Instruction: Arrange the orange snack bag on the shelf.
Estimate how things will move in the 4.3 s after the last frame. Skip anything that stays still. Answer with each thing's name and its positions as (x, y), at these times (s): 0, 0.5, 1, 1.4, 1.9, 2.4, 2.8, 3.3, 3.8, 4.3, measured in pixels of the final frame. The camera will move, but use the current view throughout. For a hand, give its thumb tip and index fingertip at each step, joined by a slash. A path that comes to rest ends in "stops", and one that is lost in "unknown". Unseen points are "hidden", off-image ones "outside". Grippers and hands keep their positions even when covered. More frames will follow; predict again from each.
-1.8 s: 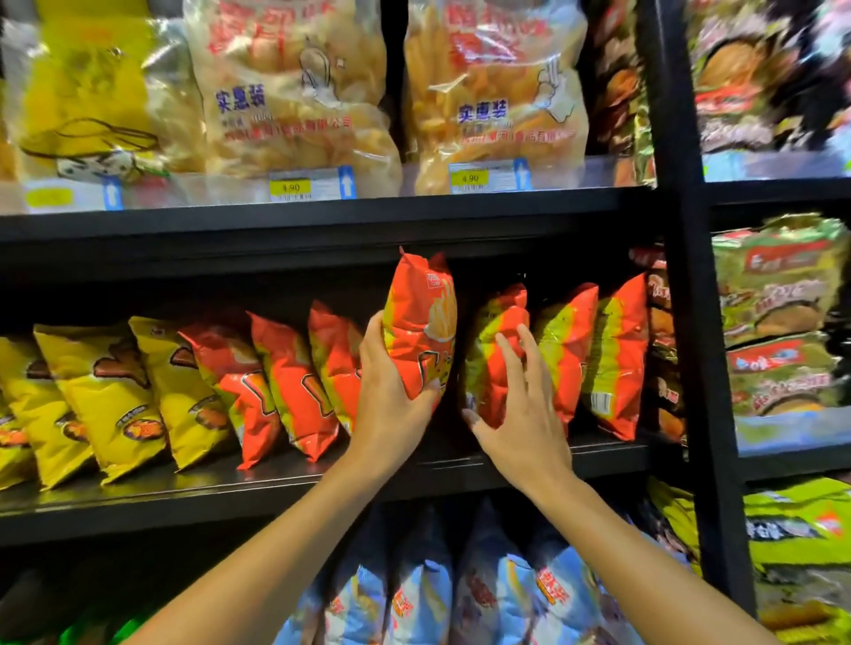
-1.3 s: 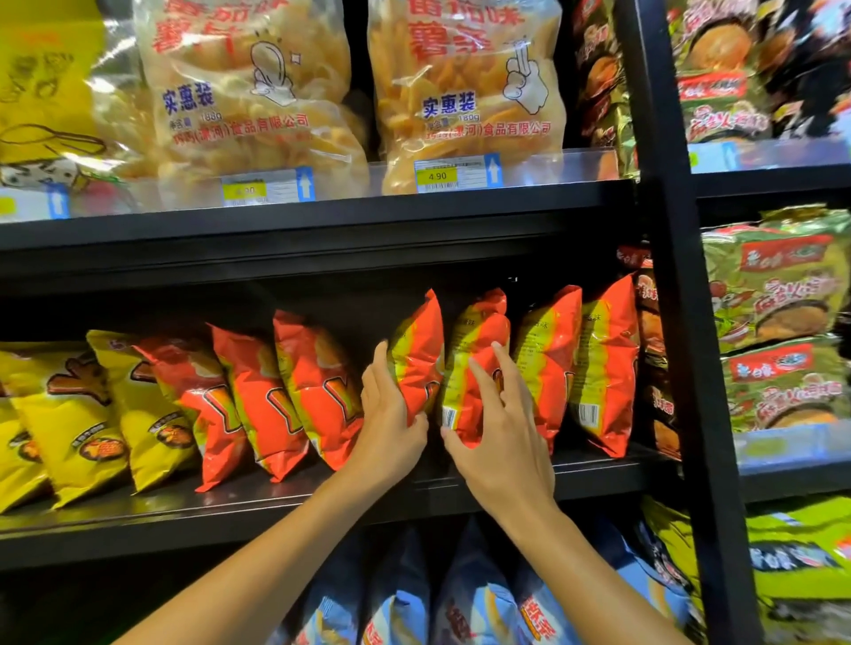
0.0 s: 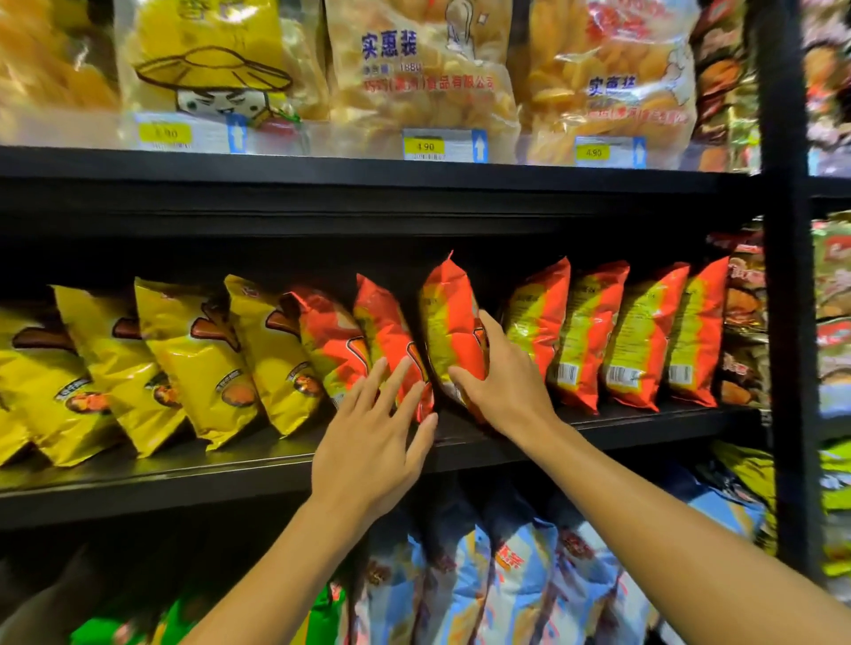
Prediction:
orange fries snack bag: (455, 335) (575, 356) (525, 638) outside outside outside outside outside outside outside
left hand: (431, 414)/(416, 381) (490, 490)/(482, 406) outside outside outside outside outside outside outside outside
right hand: (448, 366)/(483, 305) (592, 469)/(663, 359) outside outside outside outside outside outside outside outside

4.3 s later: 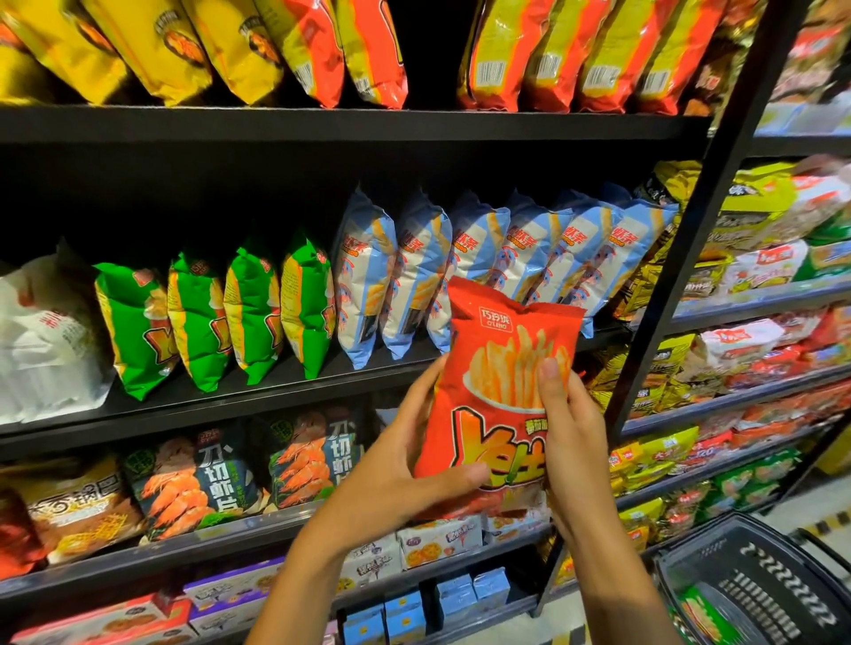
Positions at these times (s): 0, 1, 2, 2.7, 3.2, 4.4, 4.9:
orange fries snack bag: (500, 399) (487, 371) (434, 351) (533, 305) (511, 294) (490, 195) (511, 140)
left hand: (481, 472)/(457, 369) (489, 422)/(452, 344) (383, 328)/(400, 324) (478, 380)/(483, 275) (494, 355)/(490, 250) (399, 149)/(468, 146) (410, 89)/(482, 95)
right hand: (544, 357)/(524, 347) (497, 363)/(534, 327) (540, 359)/(464, 343) (581, 298)/(546, 292) (636, 276)/(587, 234) (605, 155)/(540, 154) (619, 112)/(562, 97)

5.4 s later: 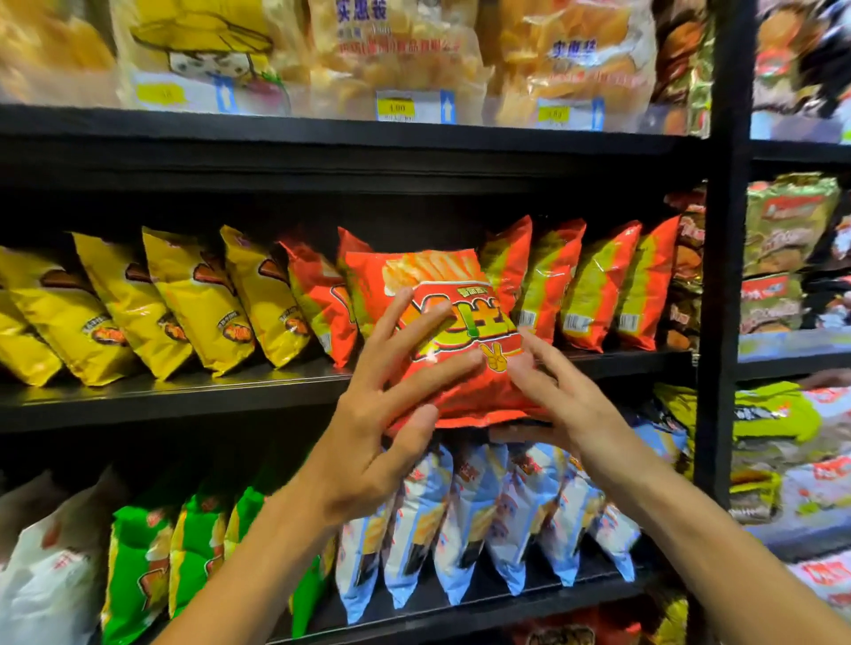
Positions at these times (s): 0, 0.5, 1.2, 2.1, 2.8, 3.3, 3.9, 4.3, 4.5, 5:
orange fries snack bag: (445, 335) (456, 282) (459, 255) (459, 282) (444, 285) stops
orange fries snack bag: (354, 259) (354, 259) (354, 259) (354, 259) (369, 290) (371, 283) (495, 292) (486, 390) (474, 421) (471, 512)
left hand: (439, 388)/(466, 347) (477, 317)/(408, 237) (462, 309)/(434, 231) (465, 331)/(445, 264) (349, 342)/(344, 299) (346, 344)/(340, 301) (400, 363)/(411, 317) (498, 427)/(458, 364) (462, 439)/(442, 395) (442, 515)/(441, 472)
right hand: (509, 369)/(500, 327) (501, 325)/(501, 273) (479, 320)/(505, 263) (480, 320)/(506, 267) (366, 318)/(391, 254) (365, 296)/(393, 260) (507, 334)/(547, 270) (509, 459)/(533, 392) (492, 513)/(505, 439) (509, 464)/(509, 435)

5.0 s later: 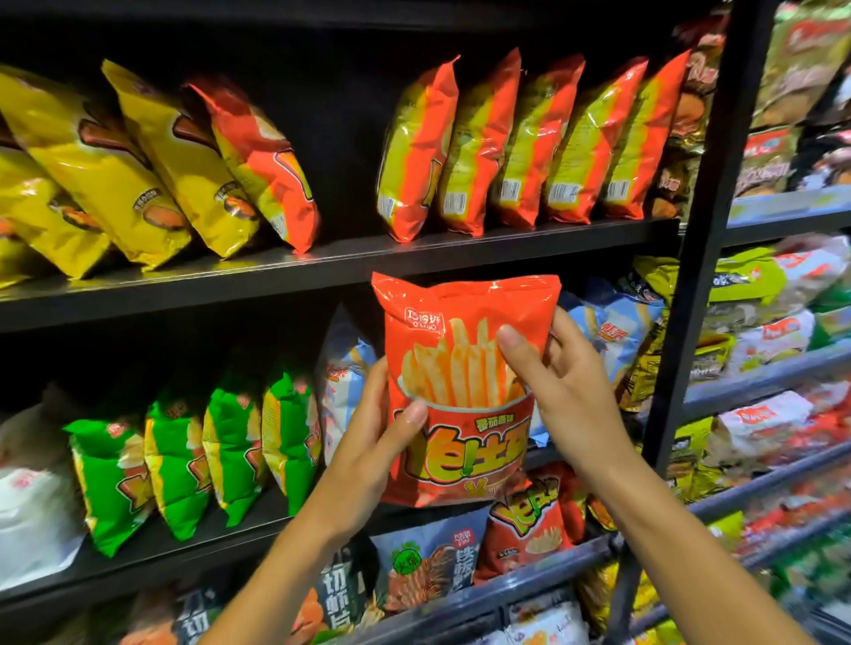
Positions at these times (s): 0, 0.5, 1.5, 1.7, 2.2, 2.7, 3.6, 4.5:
orange fries snack bag: (463, 388) (440, 451) (461, 473) (456, 472) (453, 476) (420, 446) (431, 433) (402, 408)
left hand: (432, 395)/(427, 353) (427, 403)/(408, 394) (434, 432)/(435, 412) (433, 430)/(429, 422) (412, 402)/(425, 397) (360, 361)/(380, 340) (422, 471)/(385, 374) (359, 401)/(370, 381)
right hand: (504, 336)/(501, 309) (493, 388)/(489, 349) (490, 435)/(485, 412) (487, 432)/(480, 409) (520, 362)/(507, 411) (463, 428)/(449, 389) (479, 393)/(455, 387) (523, 425)/(444, 403)

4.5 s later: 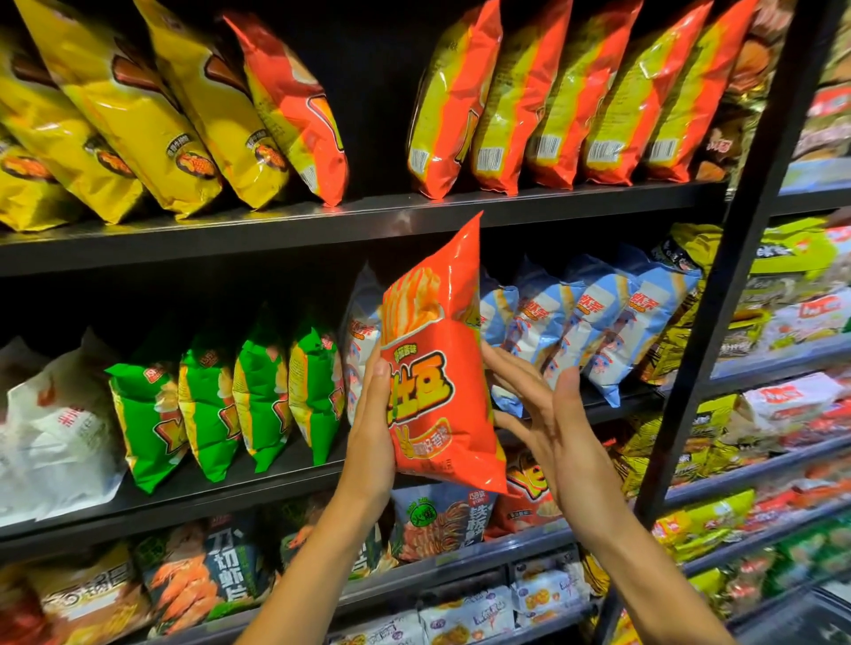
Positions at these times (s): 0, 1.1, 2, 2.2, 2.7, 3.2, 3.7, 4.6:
orange fries snack bag: (436, 359) (552, 363) (529, 365) (510, 352) (500, 322) (497, 304) (498, 283) (349, 61)
left hand: (392, 353)/(401, 335) (532, 428)/(525, 346) (492, 380)/(498, 317) (446, 334)/(479, 306) (417, 302)/(468, 285) (414, 294)/(461, 272) (429, 311)/(477, 264) (375, 115)/(317, 48)
right hand: (561, 380)/(478, 356) (633, 347)/(602, 319) (564, 359)/(561, 356) (557, 350)/(547, 334) (589, 298)/(549, 277) (589, 284)/(533, 267) (622, 227)/(547, 219) (471, 126)/(498, 47)

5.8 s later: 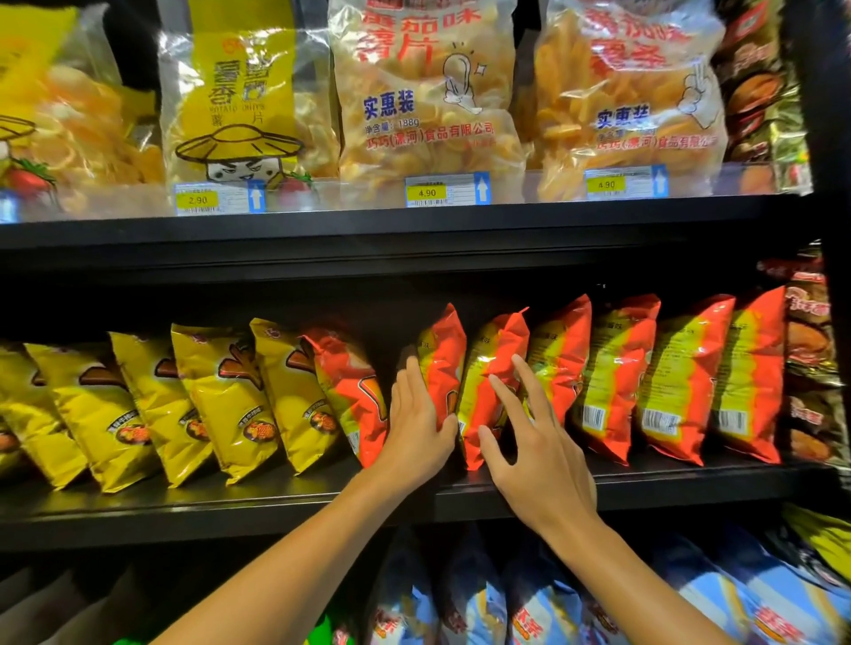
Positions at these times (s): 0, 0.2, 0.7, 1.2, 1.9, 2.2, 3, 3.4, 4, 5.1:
orange fries snack bag: (440, 366) (439, 367) (434, 382) stops
orange fries snack bag: (351, 392) (351, 392) (351, 392) (342, 389) (323, 586) outside outside outside outside outside
left hand: (452, 413)/(407, 354) (454, 412)/(413, 336) (267, 466)/(282, 424) (269, 467)/(281, 431) outside/(299, 506) outside outside outside outside outside
right hand: (477, 427)/(493, 370) (481, 428)/(495, 371) (378, 413)/(389, 350) (340, 392)/(364, 352) outside/(364, 545) outside outside outside outside outside

